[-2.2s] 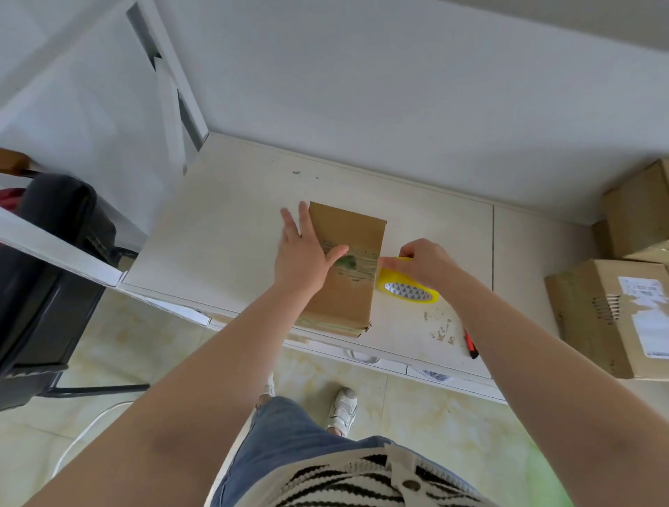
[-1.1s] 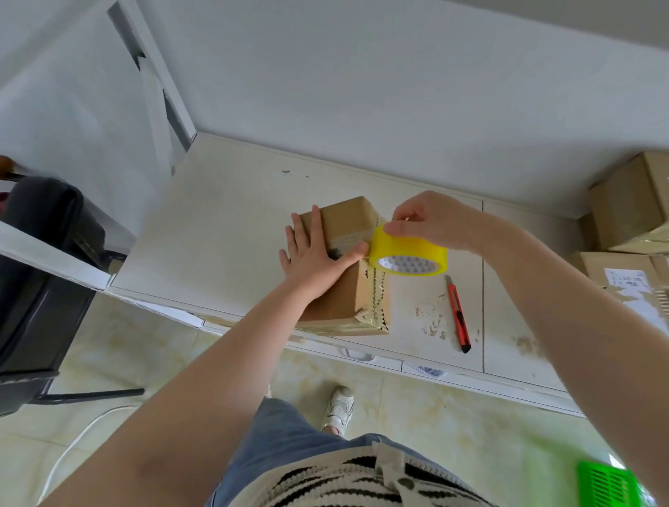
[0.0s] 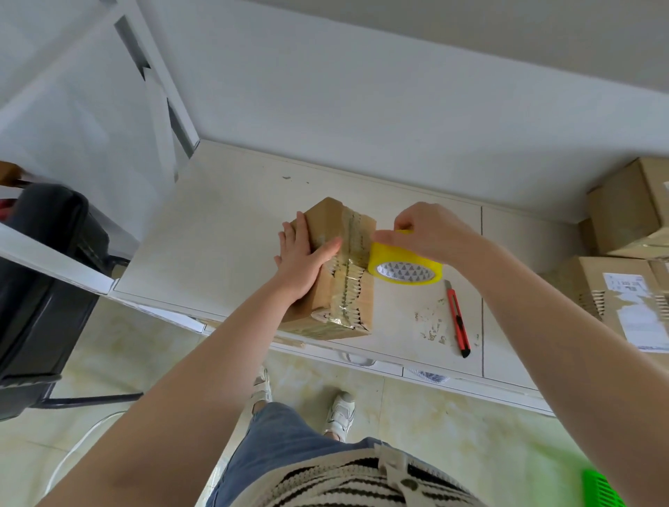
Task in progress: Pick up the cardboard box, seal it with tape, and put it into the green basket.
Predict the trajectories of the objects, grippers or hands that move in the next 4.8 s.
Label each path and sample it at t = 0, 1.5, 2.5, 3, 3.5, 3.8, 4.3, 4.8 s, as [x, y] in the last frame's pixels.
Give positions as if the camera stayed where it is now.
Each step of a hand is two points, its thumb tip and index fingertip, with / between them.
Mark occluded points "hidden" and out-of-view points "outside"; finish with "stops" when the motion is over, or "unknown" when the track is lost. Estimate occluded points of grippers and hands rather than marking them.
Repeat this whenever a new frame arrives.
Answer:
small cardboard box with white shipping label: [332, 270] [330, 275] [327, 277] [321, 278] [321, 279] [322, 279] [344, 271] [338, 274]
yellow tape roll: [406, 261] [396, 268] [395, 271] [404, 278] [394, 287] [392, 287] [410, 256] [399, 259]
left hand: [344, 238]/[300, 212] [336, 237]/[298, 212] [318, 258]/[290, 234] [317, 260]/[295, 239] [310, 261]/[302, 241] [336, 253]/[316, 249] [336, 243]/[297, 223] [357, 238]/[310, 213]
right hand: [371, 232]/[413, 241] [365, 236]/[387, 252] [357, 239]/[395, 250] [362, 245]/[401, 256] [359, 262]/[389, 272] [358, 263]/[382, 277] [379, 229]/[396, 238] [362, 228]/[400, 243]

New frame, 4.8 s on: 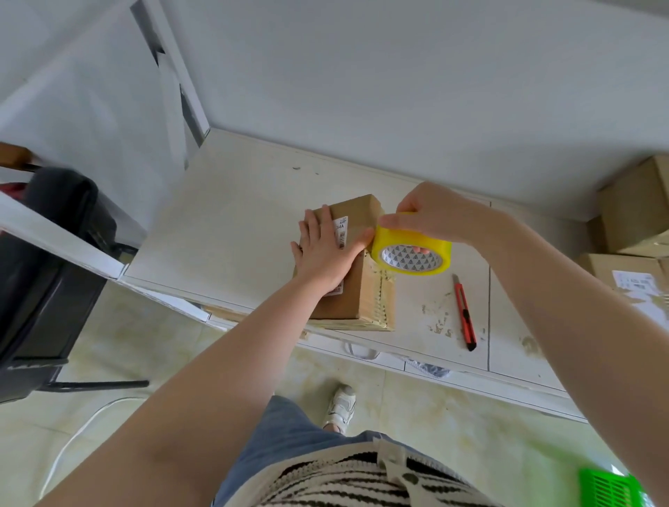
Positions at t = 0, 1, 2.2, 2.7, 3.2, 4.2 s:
small cardboard box with white shipping label: [348, 264] [332, 260] [339, 266] [340, 265] [315, 262] [340, 280]
yellow tape roll: [412, 250] [409, 253] [415, 271] [400, 259] [370, 256] [444, 287]
left hand: [369, 228]/[322, 203] [335, 226]/[308, 208] [350, 252]/[334, 240] [365, 223]/[320, 198] [318, 216]/[294, 211] [314, 239]/[312, 246]
right hand: [375, 218]/[413, 234] [369, 222]/[404, 236] [384, 234]/[403, 255] [375, 218]/[398, 242] [349, 219]/[374, 238] [396, 252]/[437, 266]

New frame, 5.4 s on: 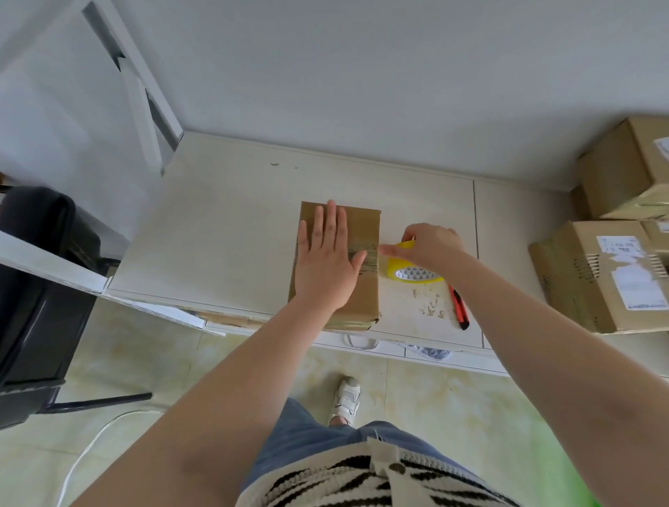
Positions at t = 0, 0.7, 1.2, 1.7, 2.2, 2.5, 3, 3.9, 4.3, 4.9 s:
yellow tape roll: [414, 264] [412, 263] [424, 261] [424, 261] [424, 261] [424, 261] [424, 261] [427, 264] [450, 277] [447, 264]
red utility knife: [459, 307] [459, 287] [458, 278] [453, 222] [421, 265] [423, 273] [464, 258] [450, 305] stops
left hand: [362, 247]/[337, 207] [363, 240]/[335, 203] [377, 246]/[356, 204] [374, 244]/[355, 203] [368, 243]/[351, 201] [368, 243]/[350, 201] [368, 243]/[350, 202] [369, 244]/[351, 202] [371, 241]/[360, 197] [414, 233]/[409, 238]
right hand: [375, 244]/[404, 246] [381, 244]/[404, 240] [450, 288]/[469, 286] [429, 223]/[434, 217] [397, 247]/[409, 267] [398, 257]/[405, 265] [467, 247]/[457, 258] [394, 250]/[389, 250] [428, 249]/[428, 246] [430, 242]/[435, 224]

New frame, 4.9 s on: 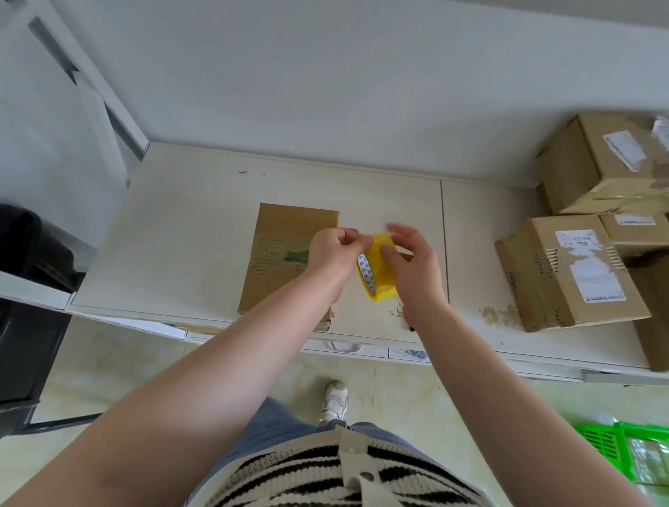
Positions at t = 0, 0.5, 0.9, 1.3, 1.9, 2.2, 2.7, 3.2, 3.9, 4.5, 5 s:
small cardboard box with white shipping label: [290, 264] [290, 264] [290, 264] [290, 264] [299, 268] [293, 266] [294, 265] [295, 265] [292, 247] [303, 247] [291, 247]
yellow tape roll: [379, 268] [368, 258] [364, 265] [381, 252] [383, 278] stops
left hand: [371, 236]/[366, 241] [368, 232]/[363, 234] [379, 231]/[375, 224] [360, 216]/[366, 228] [296, 212]/[287, 200] [284, 237]/[253, 233] [286, 242]/[250, 208] [323, 236]/[307, 196] [310, 205]/[278, 179] [329, 217]/[311, 175] [329, 219]/[274, 178]
right hand: [386, 244]/[390, 226] [381, 238]/[380, 238] [380, 239]/[377, 243] [400, 230]/[399, 215] [404, 260]/[397, 255] [382, 242]/[383, 226] [331, 257]/[330, 255] [332, 260]/[323, 265] [327, 227]/[328, 209] [331, 238]/[337, 223] [321, 223]/[314, 219]

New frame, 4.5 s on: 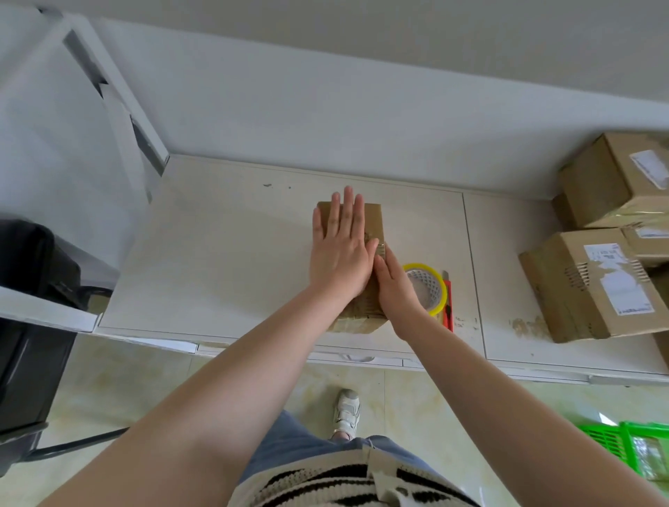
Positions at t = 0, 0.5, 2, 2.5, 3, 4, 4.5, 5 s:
small cardboard box with white shipping label: [350, 267] [343, 268] [586, 493] outside outside outside outside outside
left hand: [372, 235]/[355, 193] [375, 238]/[317, 196] [611, 492]/[566, 435] outside outside outside outside/[658, 440] outside/[667, 435]
right hand: [375, 256]/[376, 239] [371, 243]/[357, 237] [615, 506]/[600, 497] outside outside outside outside outside

